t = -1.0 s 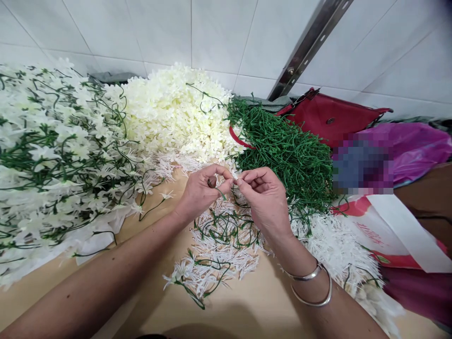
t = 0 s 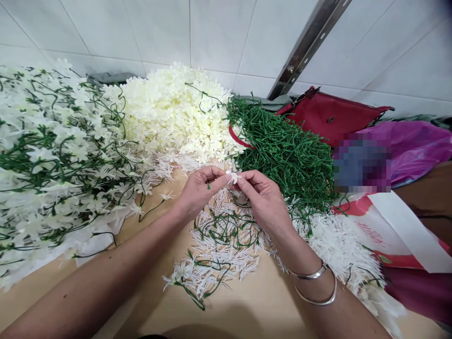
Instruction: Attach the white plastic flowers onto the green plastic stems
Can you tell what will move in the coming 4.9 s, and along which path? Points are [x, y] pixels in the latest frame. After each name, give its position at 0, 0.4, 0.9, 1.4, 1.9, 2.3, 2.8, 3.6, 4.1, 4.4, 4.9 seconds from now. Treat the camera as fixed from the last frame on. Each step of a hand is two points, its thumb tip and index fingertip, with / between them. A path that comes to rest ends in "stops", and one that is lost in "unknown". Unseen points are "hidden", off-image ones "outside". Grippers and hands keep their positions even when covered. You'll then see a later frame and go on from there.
green plastic stem: [210, 186] [210, 188] [213, 192] [211, 192] [215, 197] stops
left hand: [236, 177]/[227, 182] [235, 178]/[224, 182] [236, 183]/[237, 177] [238, 182]/[235, 186] [231, 178]/[229, 182] [231, 179]/[229, 181] [232, 179]/[231, 181] [229, 176]/[229, 178] [232, 177]/[231, 179] stops

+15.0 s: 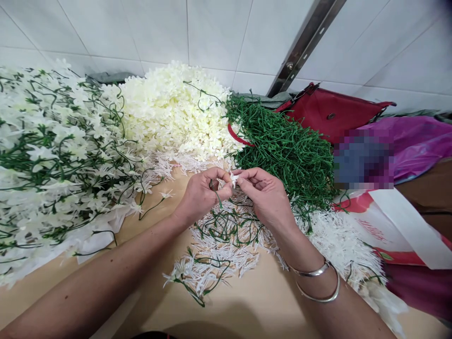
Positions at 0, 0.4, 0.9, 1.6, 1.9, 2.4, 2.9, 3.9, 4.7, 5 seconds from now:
right hand: [236, 180]/[239, 182] [232, 186]/[230, 184] stops

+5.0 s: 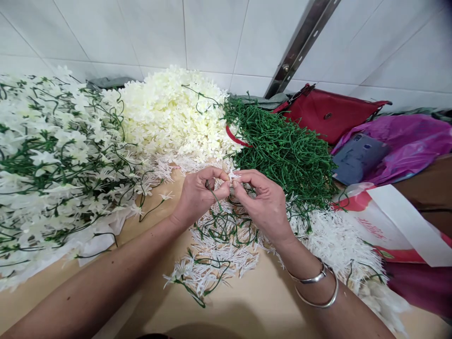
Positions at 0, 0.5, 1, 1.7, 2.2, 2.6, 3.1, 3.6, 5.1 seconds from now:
green plastic stem: [215, 197] [210, 197] [207, 195] [208, 192] [208, 193] [221, 170] [223, 182] [232, 172] [238, 180]
white plastic flower: [233, 176] [234, 175] [236, 174] [235, 174] [246, 172] [243, 176] [235, 184] [248, 176] [248, 177]
left hand: [227, 185]/[226, 185] [231, 185]/[227, 185] [238, 179]/[227, 178] [232, 181]/[230, 175] [221, 166]/[227, 166] [217, 165]/[223, 167] [227, 186]/[234, 179] [228, 171]/[227, 178] [239, 183]/[241, 185]
right hand: [235, 183]/[231, 187] [232, 185]/[231, 184] [235, 182]/[237, 183] [241, 176]/[239, 177] [245, 173]/[247, 172] [244, 175]/[245, 173] [235, 183]/[235, 183] [246, 178]/[247, 174] [243, 178]/[244, 175]

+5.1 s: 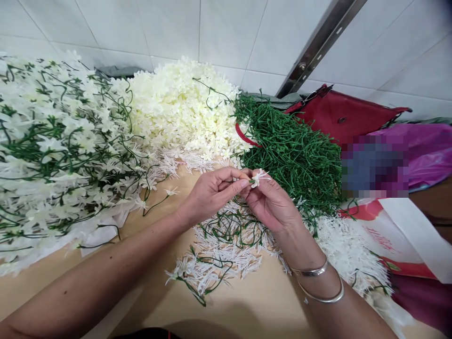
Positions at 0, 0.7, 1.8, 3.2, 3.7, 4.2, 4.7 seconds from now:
green plastic stem: [248, 180] [248, 181] [234, 175] stops
white plastic flower: [258, 178] [260, 179] [245, 177] [243, 179] [243, 175] stops
left hand: [250, 184]/[250, 186] [250, 182]/[247, 187] [245, 181]/[237, 180] [237, 181]/[238, 184] [239, 179]/[237, 184] [239, 181]/[235, 188] [236, 181]/[233, 187]
right hand: [253, 178]/[254, 175] [255, 180]/[255, 179] [247, 177]/[245, 172] [245, 183]/[244, 186] [250, 180]/[247, 183] [248, 183]/[243, 187] [243, 181]/[239, 185]

